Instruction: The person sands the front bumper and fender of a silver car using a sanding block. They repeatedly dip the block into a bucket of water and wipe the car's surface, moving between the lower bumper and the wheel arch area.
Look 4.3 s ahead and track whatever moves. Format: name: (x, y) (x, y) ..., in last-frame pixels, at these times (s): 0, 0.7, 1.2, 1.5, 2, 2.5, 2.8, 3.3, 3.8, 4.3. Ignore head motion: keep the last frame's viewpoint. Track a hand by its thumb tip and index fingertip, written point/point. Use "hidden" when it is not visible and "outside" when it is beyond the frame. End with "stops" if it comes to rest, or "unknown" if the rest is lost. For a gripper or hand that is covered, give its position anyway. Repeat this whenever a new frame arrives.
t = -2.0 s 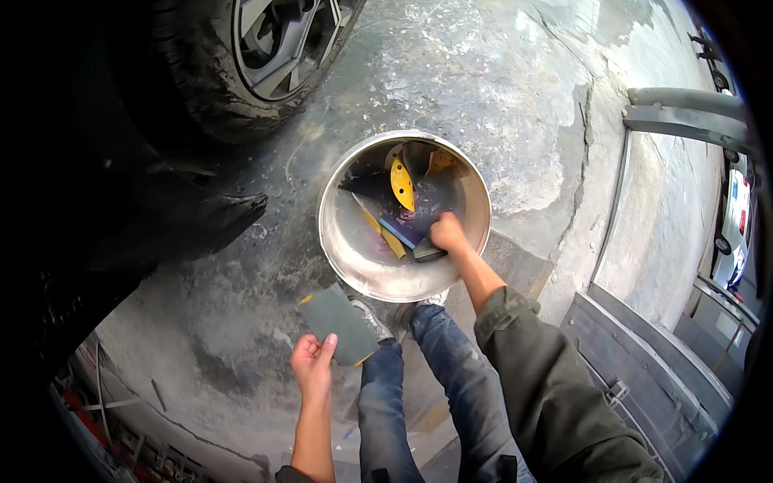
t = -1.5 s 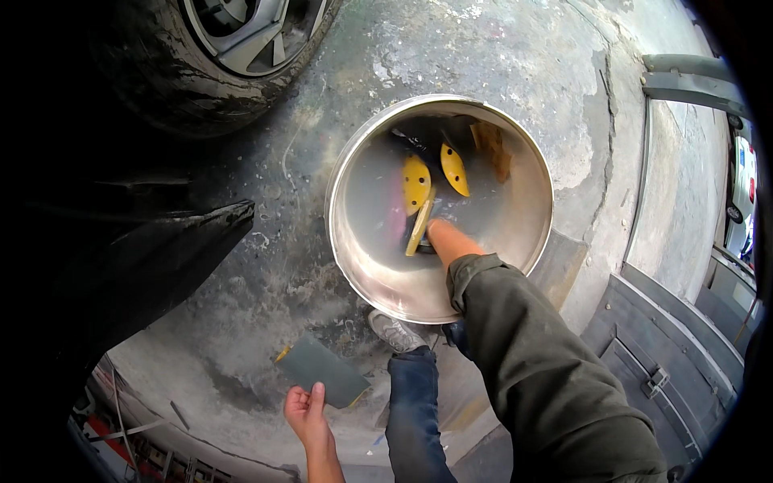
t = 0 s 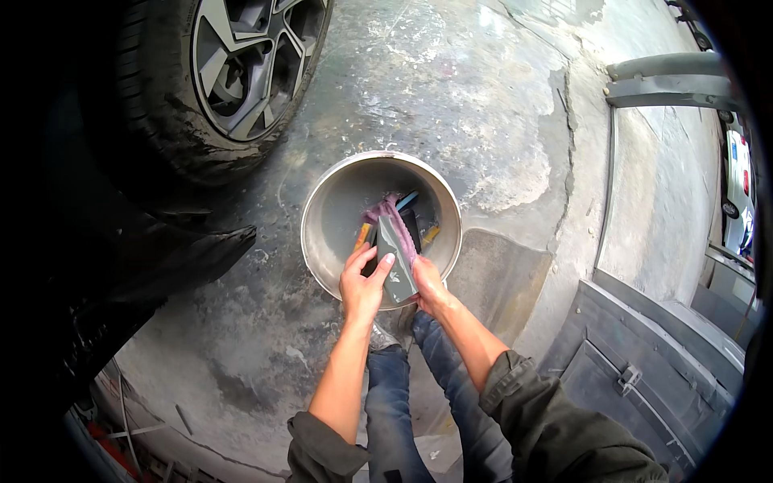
dark grey sandpaper with yellow sanding block: (395, 256) (376, 256) (382, 275) (371, 300) (368, 330) (398, 363) (400, 320) (384, 314) (399, 323) (383, 331)
left hand: (388, 256)/(376, 246) (365, 278)/(353, 264) (370, 284)/(358, 266) (368, 306)/(354, 276) (346, 329)/(358, 310) (368, 352)/(382, 335) (369, 327)/(387, 318) (342, 301)/(346, 290) (354, 303)/(350, 309) (337, 307)/(328, 312)
right hand: (406, 247)/(392, 257) (399, 260)/(390, 257) (372, 276)/(372, 259) (359, 309)/(363, 295) (355, 353)/(346, 313) (383, 358)/(378, 322) (388, 312)/(403, 271) (376, 344)/(373, 298) (397, 305)/(398, 281) (373, 352)/(359, 314)

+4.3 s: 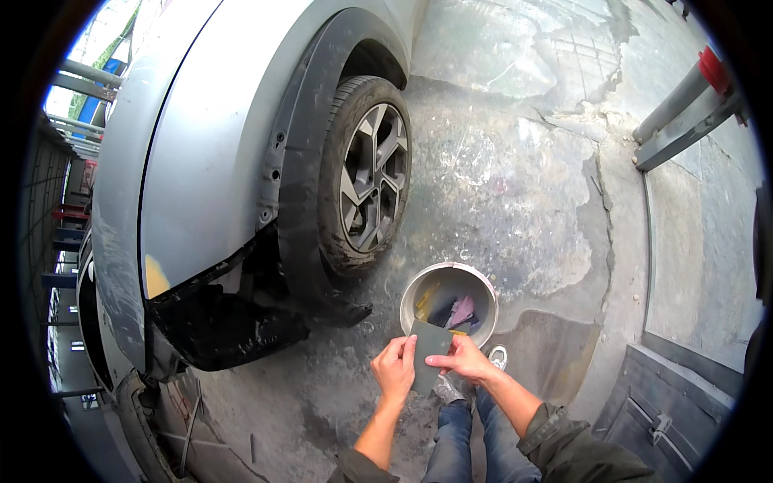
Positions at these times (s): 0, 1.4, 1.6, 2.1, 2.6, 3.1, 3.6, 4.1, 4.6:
dark grey sandpaper with yellow sanding block: (432, 353) (442, 340) (444, 341) (462, 327) (462, 321) (449, 308) (447, 305) (218, 177) (419, 212)
black plastic wheel arch trim: (307, 127) (302, 165) (285, 169) (284, 154) (308, 159) (275, 83) stops
left hand: (412, 337)/(408, 340) (299, 262)/(288, 276) (275, 259)/(272, 274) (277, 262)/(273, 279) (325, 304)/(317, 305) (307, 328)/(292, 315) (259, 358)/(255, 352) (235, 245)/(231, 210) (260, 177)/(250, 125)
right hand: (426, 362)/(423, 346) (439, 341)/(441, 332) (441, 343)/(442, 336) (459, 328)/(462, 322) (459, 322)/(464, 317) (441, 310)/(442, 306) (451, 293)/(446, 303) (218, 161)/(217, 169) (415, 214)/(412, 211)

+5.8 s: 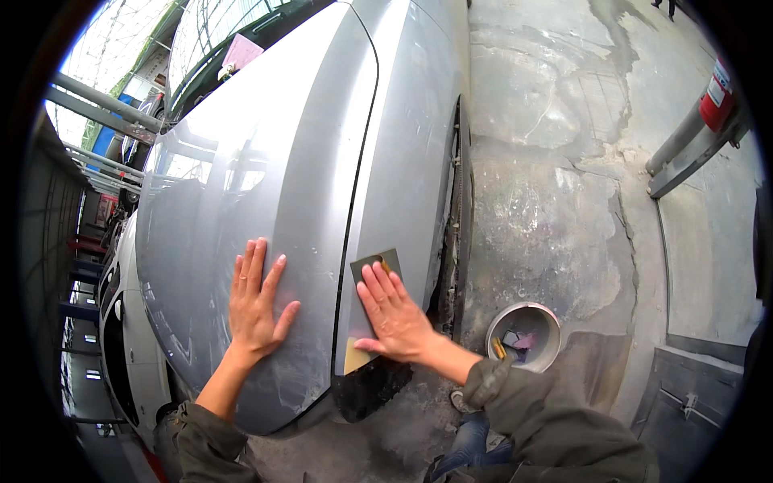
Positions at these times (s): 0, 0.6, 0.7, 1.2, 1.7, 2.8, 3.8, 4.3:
dark grey sandpaper with yellow sanding block: (378, 285) (407, 169) (426, 147) (416, 181) (405, 160) (397, 163) (382, 286) (371, 268)
right hand: (352, 340)/(362, 275) (368, 211)/(394, 157) (374, 162)/(416, 131) (366, 210)/(412, 167) (360, 200)/(391, 145) (347, 193)/(385, 146) (334, 337)/(356, 277) (345, 315)/(346, 268)

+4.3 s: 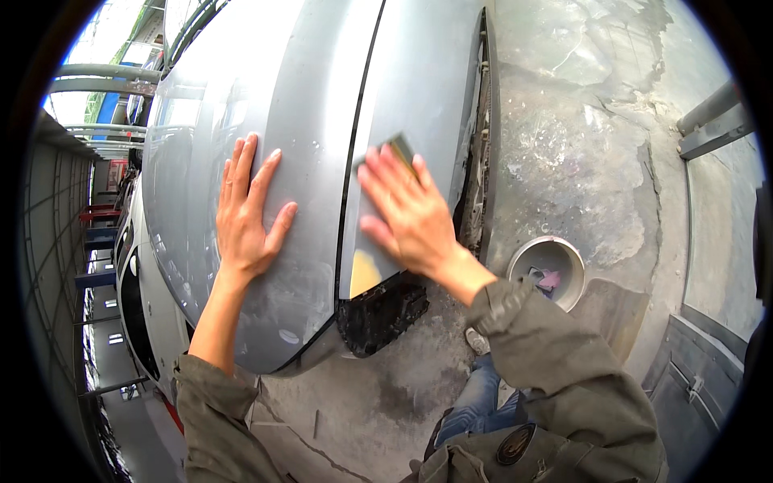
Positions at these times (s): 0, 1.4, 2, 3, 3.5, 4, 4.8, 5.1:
dark grey sandpaper with yellow sanding block: (393, 169) (419, 137) (419, 195) (516, 168) (563, 167) (568, 158) (599, 109) (583, 104)
left hand: (288, 203)/(275, 151) (289, 201)/(277, 149) (285, 198)/(274, 149) outside/(549, 458) outside/(512, 457) outside/(605, 469) (560, 451)/(540, 443) outside/(511, 476)
right hand: (360, 225)/(363, 169) (361, 174)/(405, 115) (373, 228)/(404, 176) (542, 159)/(539, 148) (590, 157)/(581, 145) (594, 151)/(583, 151) (626, 125)/(614, 111) (597, 120)/(596, 108)

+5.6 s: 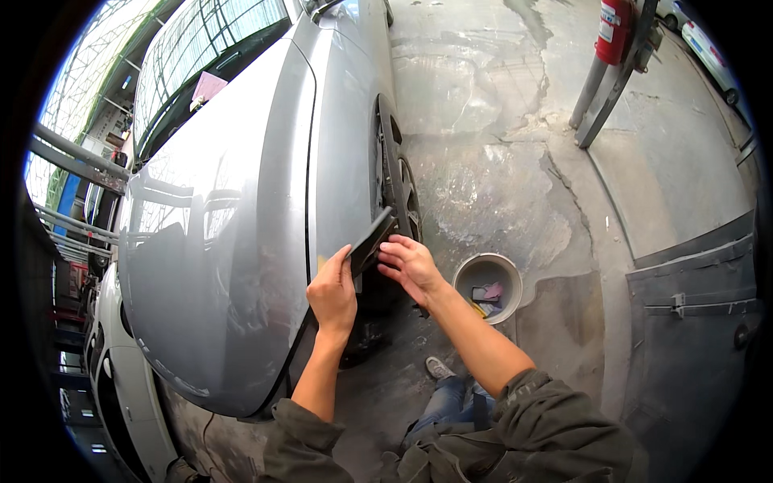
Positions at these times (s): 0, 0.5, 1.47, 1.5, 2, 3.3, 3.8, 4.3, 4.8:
dark grey sandpaper with yellow sanding block: (370, 242) (380, 274) (396, 232) (386, 223) (336, 261) (360, 236) (330, 276) (348, 222) (359, 193)
left hand: (346, 257)/(345, 244) (349, 274)/(354, 275) (324, 277)/(325, 270) (306, 272)/(304, 260) (246, 220)/(234, 201) (239, 218)/(226, 197) (232, 218)/(219, 199) (234, 217)/(223, 196) (233, 224)/(219, 203)
right hand: (383, 243)/(383, 240) (384, 278)/(373, 272) (381, 242)/(380, 232) (378, 229)/(380, 217) (321, 278)/(348, 236) (347, 245)/(367, 220) (308, 293)/(341, 252) (331, 229)/(366, 206) (343, 198)/(373, 182)

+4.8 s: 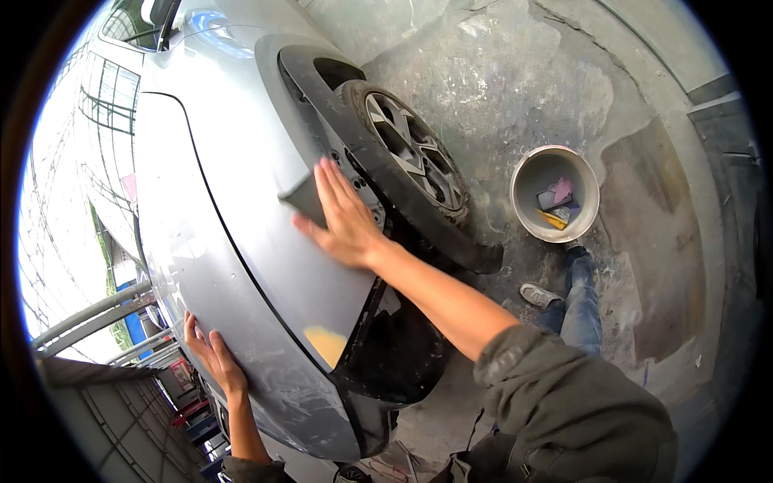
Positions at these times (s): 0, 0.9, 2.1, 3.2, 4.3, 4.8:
dark grey sandpaper with yellow sanding block: (312, 197) (291, 179) (277, 130) (361, 268) (328, 244) (282, 172)
right hand: (291, 225)/(325, 165) (274, 211)/(298, 144) (253, 131)/(299, 111) (340, 297)/(368, 245) (304, 277)/(342, 207) (265, 205)/(295, 137)

